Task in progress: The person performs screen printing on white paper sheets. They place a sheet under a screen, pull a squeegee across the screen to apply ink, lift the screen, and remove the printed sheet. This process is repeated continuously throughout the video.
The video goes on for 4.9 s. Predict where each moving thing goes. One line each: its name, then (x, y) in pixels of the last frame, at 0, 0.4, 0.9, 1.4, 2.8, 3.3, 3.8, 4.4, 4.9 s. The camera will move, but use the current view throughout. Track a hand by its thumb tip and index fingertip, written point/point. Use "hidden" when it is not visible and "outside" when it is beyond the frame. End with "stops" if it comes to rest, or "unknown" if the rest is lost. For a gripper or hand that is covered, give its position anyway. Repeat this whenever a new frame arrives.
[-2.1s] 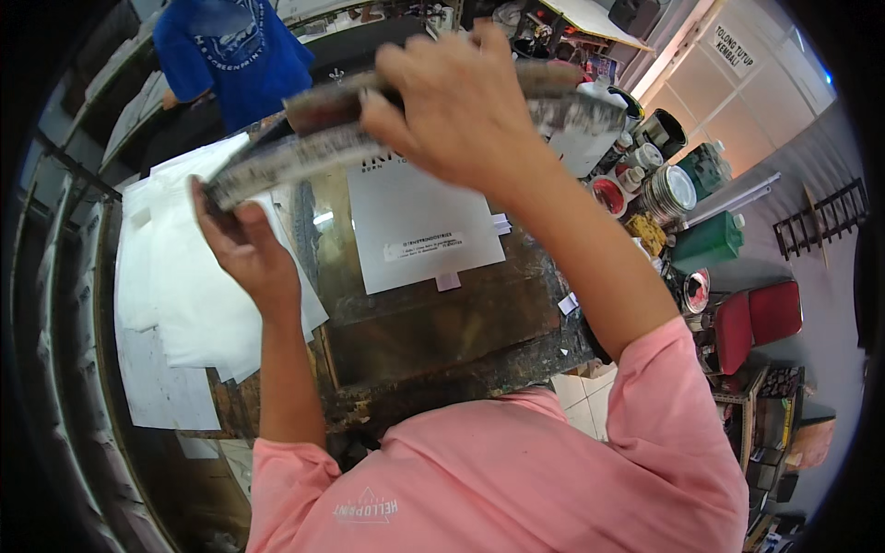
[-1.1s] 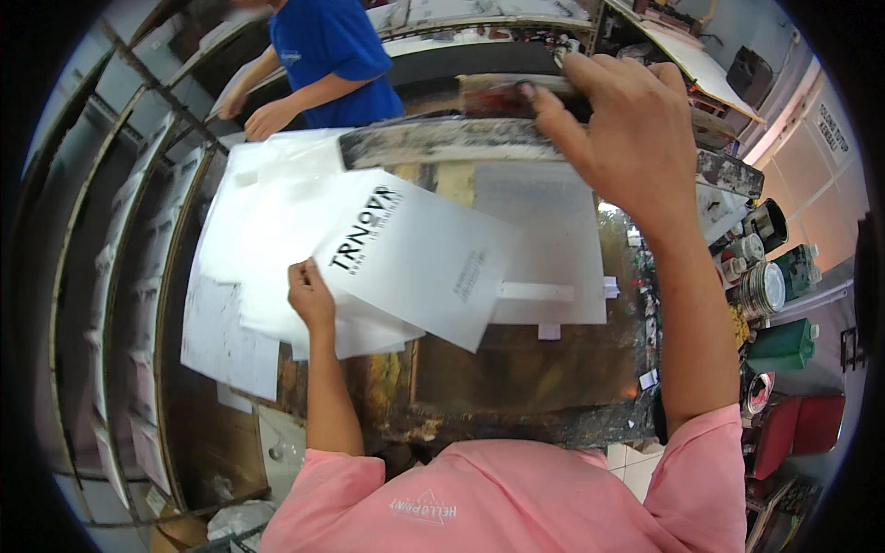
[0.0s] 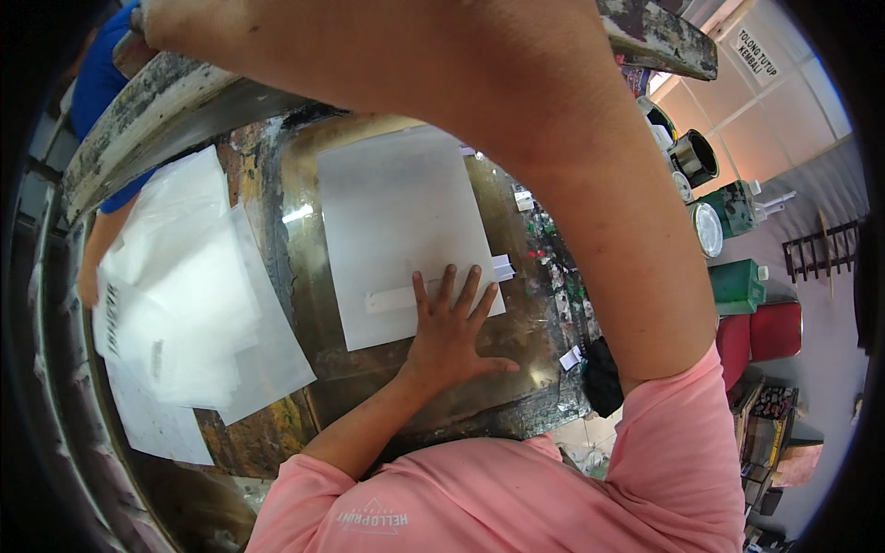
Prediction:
wooden screen printing frame: (277, 76) (334, 134) (406, 231) (402, 224) (286, 95) (297, 161) (326, 202) (218, 152) (305, 144)
wooden squeegee: (360, 60) (372, 56) (448, 331) (398, 162) outside (322, 70) (370, 113) (361, 45) (370, 68)
white sheet: (404, 235) (409, 251) hidden hidden (408, 235) (319, 277) (165, 318) stops
white sheet: (274, 332) (274, 332) (274, 332) (274, 332) (274, 332) (274, 332) (271, 336) (409, 252) (408, 249)
left hand: (514, 370)/(487, 283) (376, 280)/(308, 243) (357, 375)/(298, 331) (359, 397)/(295, 345) (320, 162)/(313, 155) (209, 280)/(213, 284) (333, 396)/(274, 349) (518, 352)/(475, 274) (326, 266)/(278, 245)
right hand: (151, 51)/(345, 64) (219, 77)/(338, 53) (420, 357)/(420, 326) (366, 182)/(377, 165) (231, 47)/(329, 6) (244, 85)/(332, 35) (302, 127)/(359, 65) (196, 68)/(366, 64) (196, 79)/(341, 79)

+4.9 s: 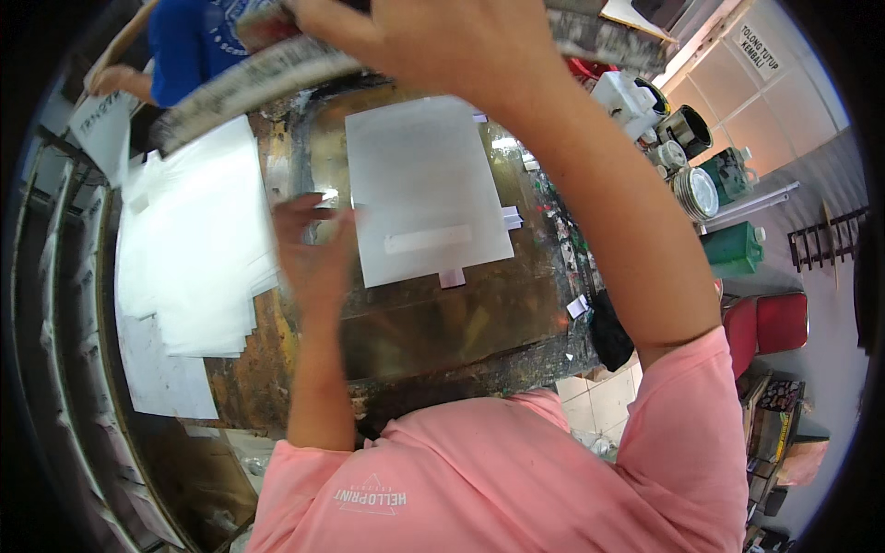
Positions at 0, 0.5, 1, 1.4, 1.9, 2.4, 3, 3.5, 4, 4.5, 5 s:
wooden screen printing frame: (366, 58) (419, 182) (419, 181) (419, 182) (406, 131) (348, 14) (342, 78) (344, 112) (363, 80) (341, 20) (382, 81)
wooden squeegee: (415, 14) (457, 278) (413, 121) (420, 141) (449, 149) outside (385, 12) (398, 59) (407, 20) outside (430, 27)
white sheet: (426, 191) (426, 191) (426, 191) (426, 191) (426, 191) (425, 186) (294, 221) (164, 231) (164, 231) hidden hidden
white sheet: hidden hidden hidden hidden hidden hidden hidden (229, 314) (339, 204) (427, 192) (425, 195)
left hand: (352, 200)/(308, 185) (367, 327)/(318, 283) (368, 341)/(311, 292) (361, 329)/(303, 287) (280, 242)/(226, 219) (348, 128)/(344, 115) (217, 235)/(222, 241) (238, 311)/(209, 283) (437, 307)/(395, 236) (513, 311)/(478, 234) (400, 212)/(331, 183)
right hand: (303, 3)/(393, 23) (426, 302)/(427, 274) (380, 136)/(393, 120) (387, 159)/(398, 143) (386, 174)/(416, 144) outside (361, 24)/(420, 13) (378, 58)/(423, 38) (336, 28)/outside outside/(413, 11) (323, 25)/outside

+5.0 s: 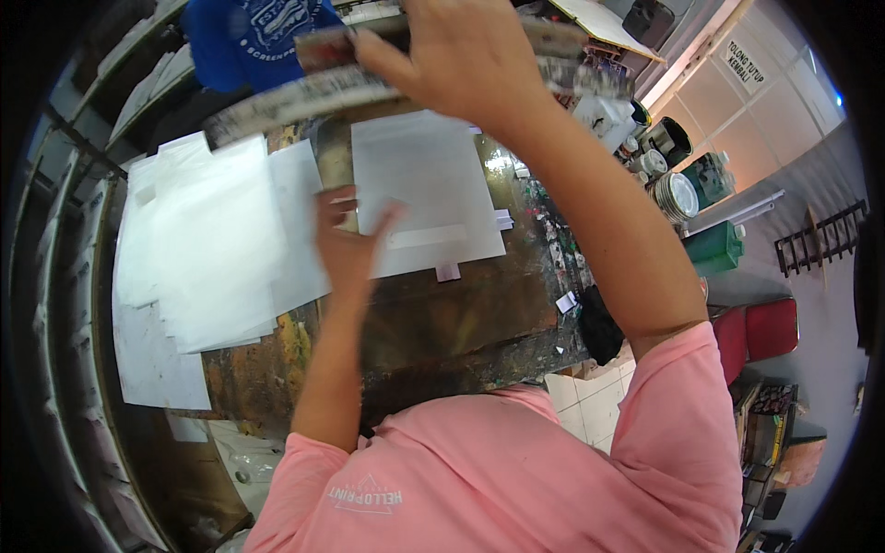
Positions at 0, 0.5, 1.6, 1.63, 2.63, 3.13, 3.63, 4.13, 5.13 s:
wooden screen printing frame: (401, 83) (421, 181) (425, 176) (427, 179) (371, 17) (387, 90) (396, 80) (366, 33) (422, 184)
wooden squeegee: (442, 41) (452, 278) (446, 235) (449, 249) outside (420, 39) (433, 33) (427, 9) (452, 275)
white sheet: (426, 194) hidden hidden hidden (421, 188) (256, 245) (212, 260) stops
white sheet: (297, 228) (297, 228) (297, 228) (297, 228) (297, 228) (297, 228) (334, 209) (427, 194) hidden
left hand: (402, 207)/(339, 180) (372, 322)/(319, 278) (368, 315)/(309, 274) (367, 311)/(306, 272) (333, 124)/(328, 125) (175, 284)/(172, 291) (418, 308)/(384, 240) (509, 299)/(479, 229) (366, 324)/(319, 282)
right hand: (359, 31)/(400, 0) (428, 300)/(426, 270) (413, 250)/(426, 229) (413, 256)/(427, 235) outside (365, 45)/(408, 27) (354, 26)/(417, 44) outside/(421, 26) (423, 294)/(423, 262)

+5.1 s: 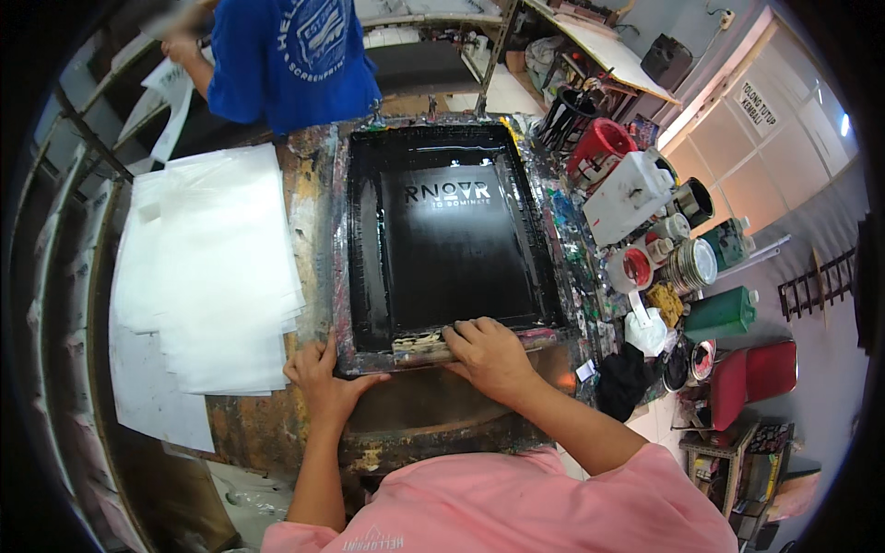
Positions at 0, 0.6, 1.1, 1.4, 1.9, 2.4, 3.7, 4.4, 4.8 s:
wooden screen printing frame: (449, 242) (446, 242) (458, 239) (467, 211) (448, 61) (420, 103) (447, 90) (458, 124) (452, 230)
wooden squeegee: (476, 341) (441, 143) (477, 309) (515, 208) (498, 16) (481, 51) (524, 51) (516, 73) (496, 287)
white sheet: hidden hidden hidden (473, 322) (449, 251) (380, 258) (213, 249) stops
white sheet: hidden hidden hidden hidden hidden hidden (455, 252) (455, 248) (448, 347)
left hand: (382, 382)/(334, 335) (387, 396)/(323, 338) (379, 369)/(322, 323) (315, 278)/(258, 241) (378, 179)/(374, 166) (270, 236)/(272, 244) (511, 371)/(506, 292) (449, 319)/(427, 277) (373, 338)/(316, 279)
right hand: (445, 360)/(447, 327) (407, 158)/(424, 150) (438, 317)/(453, 296) (452, 223)/(482, 195) outside/(506, 34) (453, 34)/(490, 32) (436, 13)/(509, 81) (425, 55)/(475, 50) (451, 304)/(464, 258)

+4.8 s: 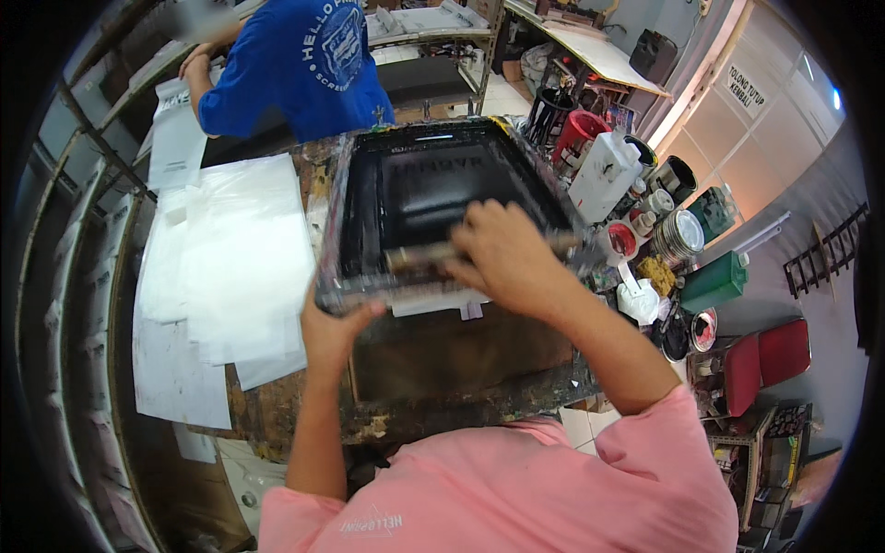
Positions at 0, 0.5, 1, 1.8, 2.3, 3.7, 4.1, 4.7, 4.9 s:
wooden screen printing frame: (442, 207) (444, 228) (444, 228) (433, 118) (415, 66) (412, 96) (396, 105) (445, 209) (450, 224)
wooden squeegee: (481, 250) (461, 247) (442, 166) (473, 79) (467, 33) (469, 69) (478, 163) (483, 259) (479, 310)
white sheet: (442, 304) (442, 304) (442, 304) (442, 304) (428, 223) (330, 142) hidden hidden hidden
white sheet: hidden hidden hidden (378, 226) (378, 226) (446, 224) (456, 228) hidden hidden
left hand: (379, 304)/(330, 259) (397, 367)/(345, 325) (395, 364)/(336, 320) (331, 175)/(335, 178) (329, 191)/(331, 203) (482, 280)/(475, 240) (513, 292)/(498, 242) (386, 315)/(338, 274) (397, 354)/(346, 311)
right hand: (443, 266)/(453, 228) (439, 264)/(439, 239) (412, 179)/(425, 168) (410, 81)/(448, 75) (402, 20)/(461, 63) (405, 41)/(449, 70) (390, 35)/(406, 29) (448, 276)/(459, 254) (449, 327)/(454, 303)

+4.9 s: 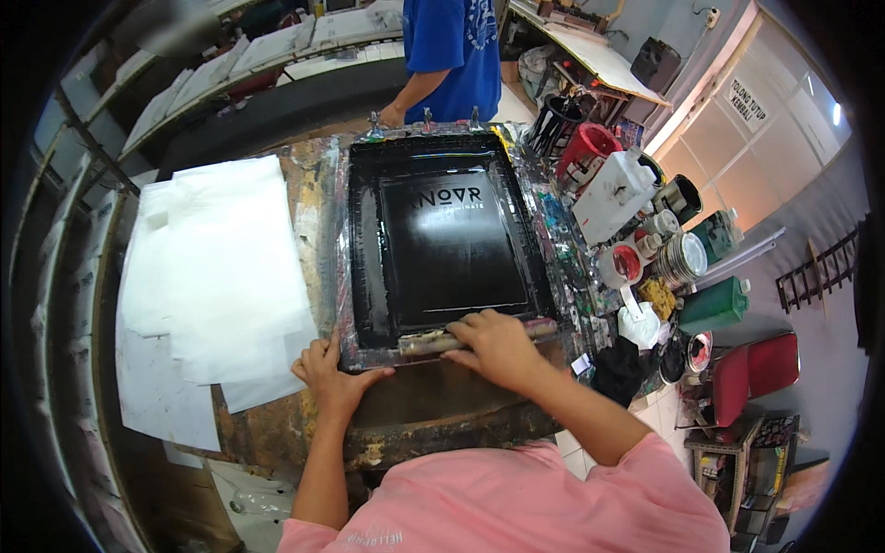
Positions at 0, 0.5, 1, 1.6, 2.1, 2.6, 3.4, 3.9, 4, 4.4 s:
wooden screen printing frame: (449, 242) (442, 243) (445, 239) (448, 142) (439, 77) (427, 142) (458, 139) (447, 125) (445, 123) (454, 185)
wooden squeegee: (478, 336) (440, 186) (461, 252) (491, 90) (484, 33) (472, 90) (503, 86) (417, 66) (396, 63) (499, 140)
white sheet: hidden hidden hidden (460, 235) (452, 214) (253, 258) (298, 234) (298, 234) (298, 234) hidden
white sheet: (270, 384) (270, 384) (270, 384) (270, 384) (270, 384) (270, 384) (437, 249) (451, 252) (453, 253) (453, 271)
left hand: (390, 377)/(336, 331) (389, 394)/(328, 345) (383, 379)/(323, 333) (345, 192)/(337, 187) (350, 177)/(345, 180) (178, 288)/(176, 292) (515, 360)/(482, 290) (527, 365)/(500, 293) (520, 357)/(490, 286) (385, 284)/(325, 237)
right hand: (447, 354)/(452, 327) (413, 197)/(422, 183) (429, 270)/(442, 251) (433, 82)/(472, 84) (429, 27)/(482, 58) (444, 94)/(479, 82) (423, 52)/(468, 96) unknown

